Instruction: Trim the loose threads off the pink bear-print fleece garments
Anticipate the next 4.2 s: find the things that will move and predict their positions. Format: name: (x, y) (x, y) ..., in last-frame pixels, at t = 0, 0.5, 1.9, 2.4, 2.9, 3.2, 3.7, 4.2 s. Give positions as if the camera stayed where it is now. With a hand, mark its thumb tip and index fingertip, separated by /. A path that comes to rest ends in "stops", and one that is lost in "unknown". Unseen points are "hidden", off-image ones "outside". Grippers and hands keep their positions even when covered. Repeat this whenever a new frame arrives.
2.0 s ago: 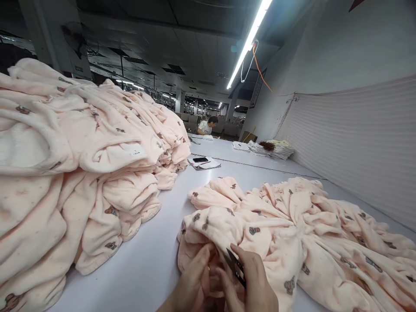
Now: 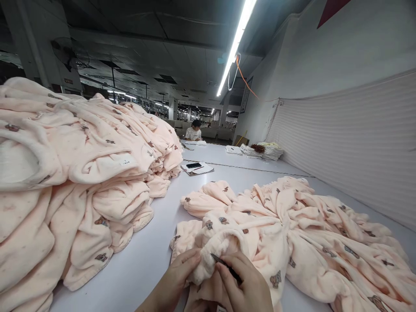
black thread snips: (228, 268) (227, 268) (220, 280) (221, 263) (221, 250) (256, 249) (269, 260) (247, 258)
pink bear-print fleece garment: (234, 251) (235, 253) (229, 256) (228, 255) (235, 272) (244, 274) (253, 266) (254, 266)
left hand: (205, 253)/(217, 250) (209, 256)/(221, 256) (197, 287)/(191, 270) (205, 292)/(206, 278) unknown
right hand: (222, 262)/(217, 261) (225, 267)/(222, 259) (210, 283)/(206, 272) unknown

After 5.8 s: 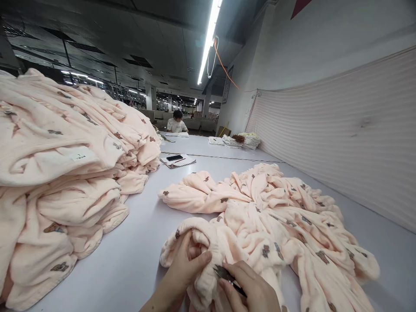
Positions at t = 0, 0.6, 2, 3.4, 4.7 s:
black thread snips: (231, 269) (230, 253) (230, 265) (225, 268) (219, 276)
left hand: (211, 250)/(206, 231) (210, 261)/(210, 243) (199, 278)/(202, 255) (200, 254)/(209, 247) (172, 260)/(178, 253)

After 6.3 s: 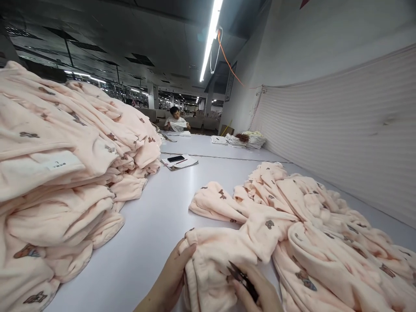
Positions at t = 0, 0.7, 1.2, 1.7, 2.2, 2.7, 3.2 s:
black thread snips: hidden (244, 311) outside outside outside outside outside
pink bear-print fleece garment: (244, 247) (264, 265) (274, 277) (280, 282) (290, 292) (296, 299) (296, 299)
left hand: (196, 242)/(202, 233) (218, 310)/(220, 274) (226, 308)/outside outside/(257, 310) outside/(263, 311) outside outside

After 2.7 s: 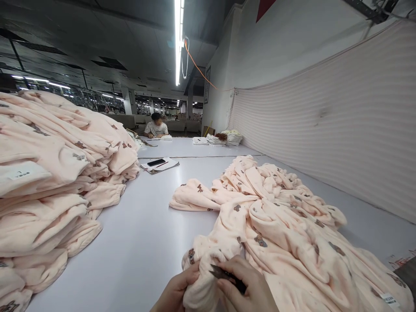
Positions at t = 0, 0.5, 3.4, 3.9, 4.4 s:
black thread snips: (228, 276) (229, 273) hidden (221, 244) (251, 247)
pink bear-print fleece garment: (237, 244) (237, 244) (234, 209) (241, 222) (260, 239)
left hand: (204, 276)/(212, 259) (206, 282)/(214, 261) (194, 215)/(193, 213) (205, 242)/(206, 230) (220, 274)/(223, 257)

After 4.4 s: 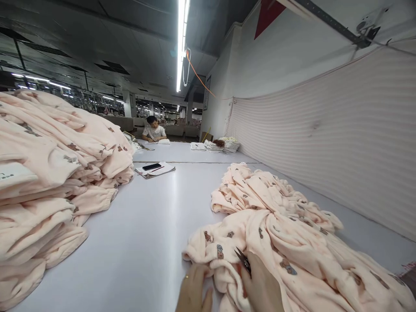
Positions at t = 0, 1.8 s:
pink bear-print fleece garment: (254, 251) (265, 273)

